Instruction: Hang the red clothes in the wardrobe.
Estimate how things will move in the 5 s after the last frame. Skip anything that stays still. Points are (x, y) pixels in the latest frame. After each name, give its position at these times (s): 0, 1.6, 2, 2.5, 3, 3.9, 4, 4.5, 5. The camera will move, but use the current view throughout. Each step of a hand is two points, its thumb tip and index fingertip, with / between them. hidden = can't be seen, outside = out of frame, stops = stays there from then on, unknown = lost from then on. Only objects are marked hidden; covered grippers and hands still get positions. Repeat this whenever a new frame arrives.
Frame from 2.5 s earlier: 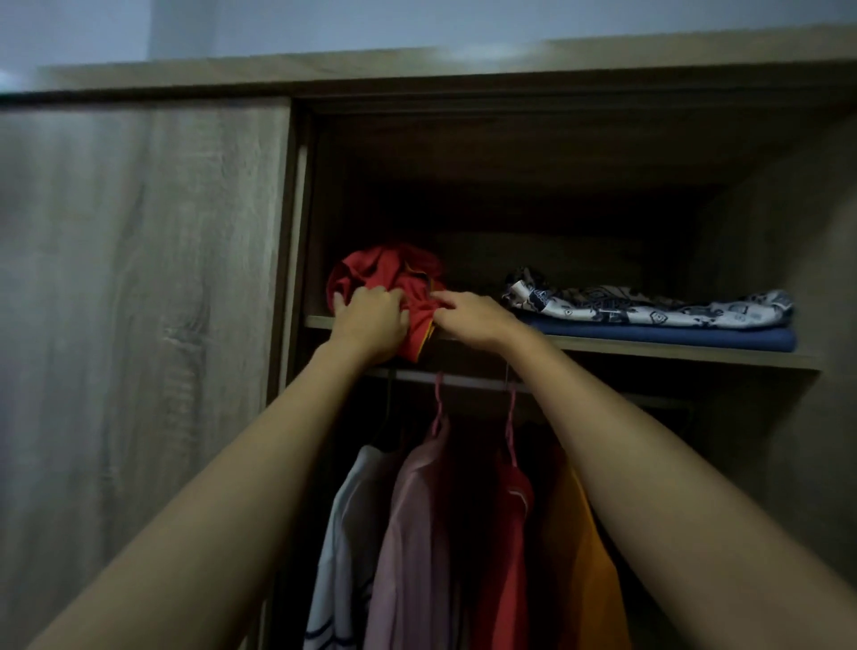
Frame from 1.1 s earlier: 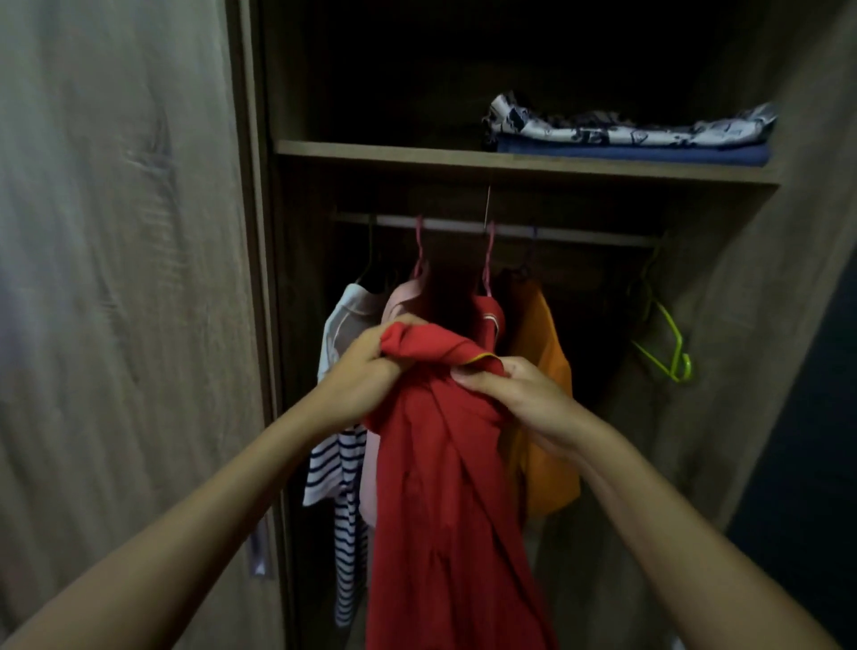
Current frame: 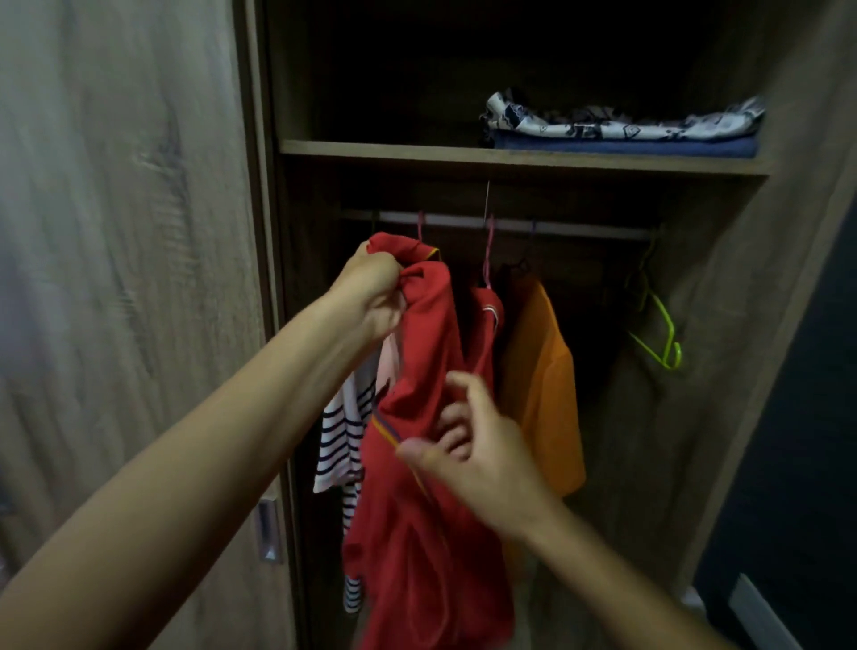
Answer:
red polo shirt with yellow trim: (422, 476) (459, 563) (432, 512) (429, 488) (426, 466) (439, 545) (438, 556) (448, 558) (466, 597)
lime green plastic hanger: (656, 322) (656, 322) (656, 322) (634, 305) (614, 292) (526, 381) (525, 381) (505, 457) (544, 453)
left hand: (392, 288)/(419, 253) (436, 433)/(460, 420) (470, 423)/(467, 440) unknown
right hand: (397, 453)/(428, 386) (561, 473)/(550, 461) (597, 302)/(619, 290) unknown

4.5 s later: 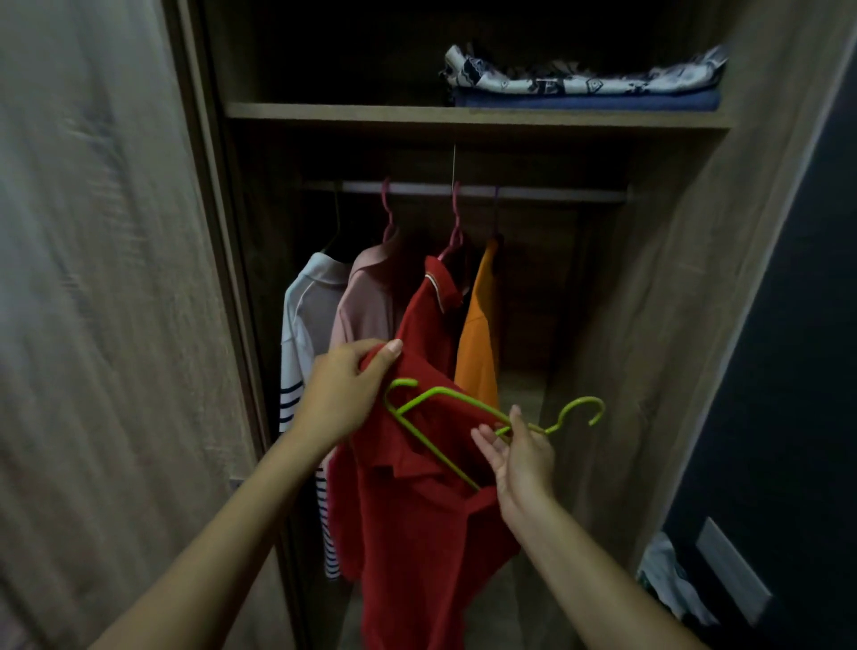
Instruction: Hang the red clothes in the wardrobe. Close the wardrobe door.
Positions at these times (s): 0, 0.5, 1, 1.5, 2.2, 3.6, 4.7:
red polo shirt with yellow trim: (422, 523) (441, 557) (465, 564) (478, 563) (556, 417) (533, 403) (533, 403)
lime green plastic hanger: (475, 422) (509, 415) (524, 409) (565, 382) (576, 268) (554, 228) (554, 228)
wooden sliding wardrobe door: (110, 335) (110, 335) (110, 335) (110, 335) (110, 335) (110, 335) outside
left hand: (401, 339)/(397, 370) (449, 385)/(451, 383) (451, 449)/(453, 442) (474, 439)/(473, 443) (514, 299)/(513, 244) (486, 335)/(496, 290) (149, 361)/(127, 301)
right hand: (512, 409)/(505, 419) (478, 402)/(483, 416) (477, 407)/(483, 418) (492, 392)/(531, 386) (566, 314)/(567, 280) (572, 342)/(585, 291) (224, 541)/(236, 474)

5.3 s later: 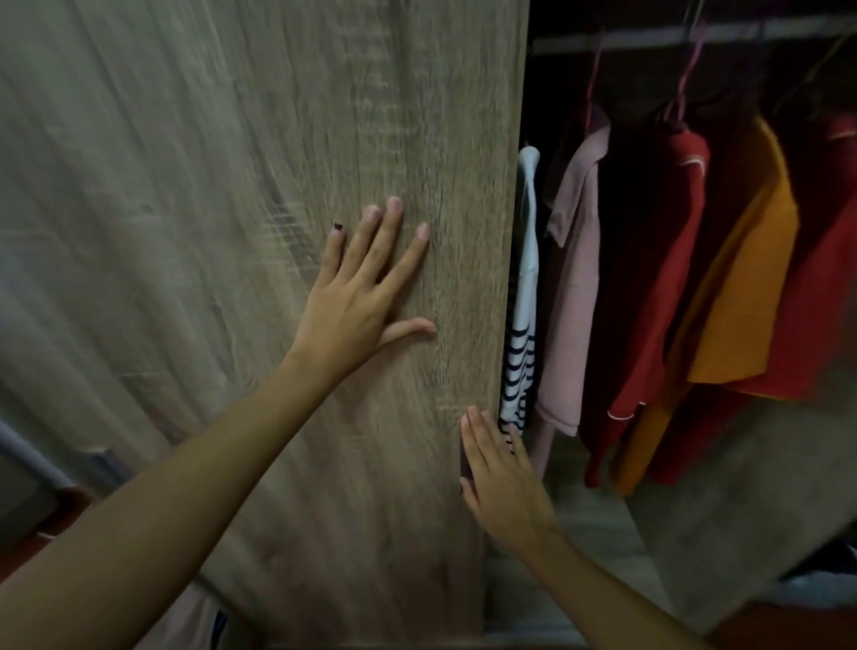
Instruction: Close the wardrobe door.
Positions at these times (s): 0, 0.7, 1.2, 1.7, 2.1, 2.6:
wooden sliding wardrobe door: (274, 308) (400, 291) (596, 222) (805, 211) outside outside
left hand: (437, 318)/(414, 223) (560, 310)/(554, 215) (725, 301)/(752, 203) outside outside outside
right hand: (463, 481)/(471, 418) (538, 442)/(576, 388) (641, 408)/(718, 364) (783, 393)/outside (846, 388)/outside outside

